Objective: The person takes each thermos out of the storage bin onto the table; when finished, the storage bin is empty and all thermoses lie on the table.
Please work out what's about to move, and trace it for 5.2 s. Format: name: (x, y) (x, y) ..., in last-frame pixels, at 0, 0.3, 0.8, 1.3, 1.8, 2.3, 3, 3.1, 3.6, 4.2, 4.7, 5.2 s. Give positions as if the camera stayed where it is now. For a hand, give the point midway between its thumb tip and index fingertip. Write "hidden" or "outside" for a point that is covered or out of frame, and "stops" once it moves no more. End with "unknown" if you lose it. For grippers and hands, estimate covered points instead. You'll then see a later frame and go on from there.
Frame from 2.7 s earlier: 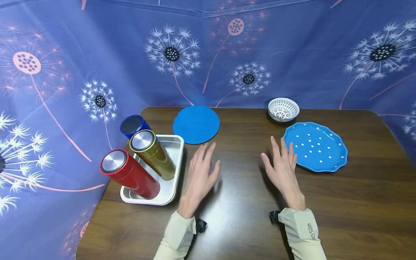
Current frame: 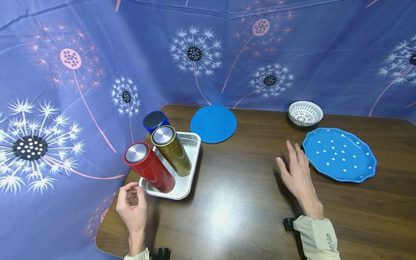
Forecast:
left hand: (139, 187) (139, 183) (145, 178) stops

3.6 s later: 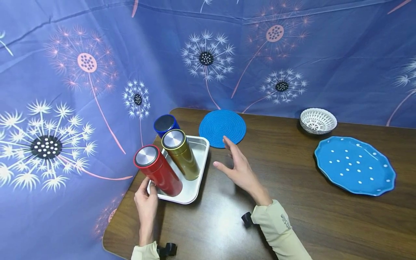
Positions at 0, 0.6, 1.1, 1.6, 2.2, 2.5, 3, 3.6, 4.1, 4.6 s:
gold thermos: (181, 155) (181, 155) (181, 155) (181, 154) (182, 154) (184, 152) (188, 145) (214, 138) (252, 136) (287, 142)
right hand: (223, 150) (200, 153) (189, 152) (183, 153) (185, 153) (187, 152) (190, 145) (219, 139) (256, 137) (294, 142)

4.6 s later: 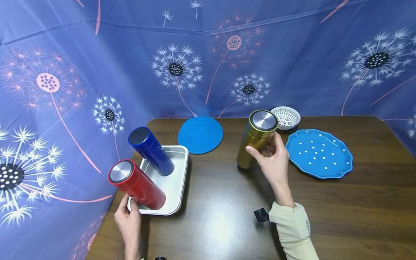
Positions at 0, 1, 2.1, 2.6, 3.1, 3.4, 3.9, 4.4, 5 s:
gold thermos: (256, 140) (276, 145) stops
right hand: (261, 139) (282, 142) (282, 144) (288, 146) (294, 163) (293, 171) (268, 177) (235, 174) (189, 172)

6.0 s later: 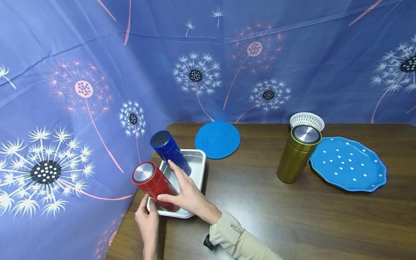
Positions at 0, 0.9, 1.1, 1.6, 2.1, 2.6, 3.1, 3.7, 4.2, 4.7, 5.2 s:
red thermos: (155, 186) (153, 184) (154, 184) (158, 180) (165, 173) (187, 161) (213, 153) (239, 152) (253, 152) (258, 152) (258, 153)
right hand: (165, 179) (156, 187) (157, 187) (160, 184) (167, 176) (189, 165) (214, 156) (241, 151) (256, 150) (261, 150) (262, 152)

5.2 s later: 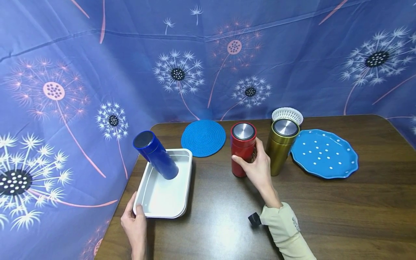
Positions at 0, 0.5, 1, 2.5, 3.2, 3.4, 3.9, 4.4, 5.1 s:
right hand: (246, 147) (246, 147) (248, 146) (244, 181) (211, 170) (200, 164) (179, 153) (162, 148) (153, 149)

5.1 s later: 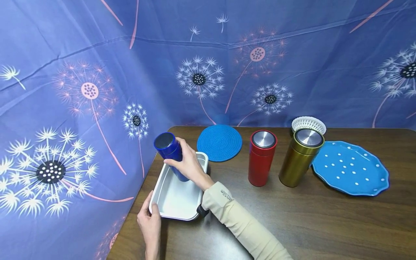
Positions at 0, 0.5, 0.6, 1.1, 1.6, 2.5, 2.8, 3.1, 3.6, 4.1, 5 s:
blue thermos: (172, 156) (176, 156) (177, 155) (182, 147) (199, 143) (222, 147) (223, 150) (224, 153) (226, 156) (225, 154) (223, 153)
right hand: (172, 150) (177, 148) (178, 148) (183, 142) (200, 139) (222, 142) (225, 145) (227, 148) stops

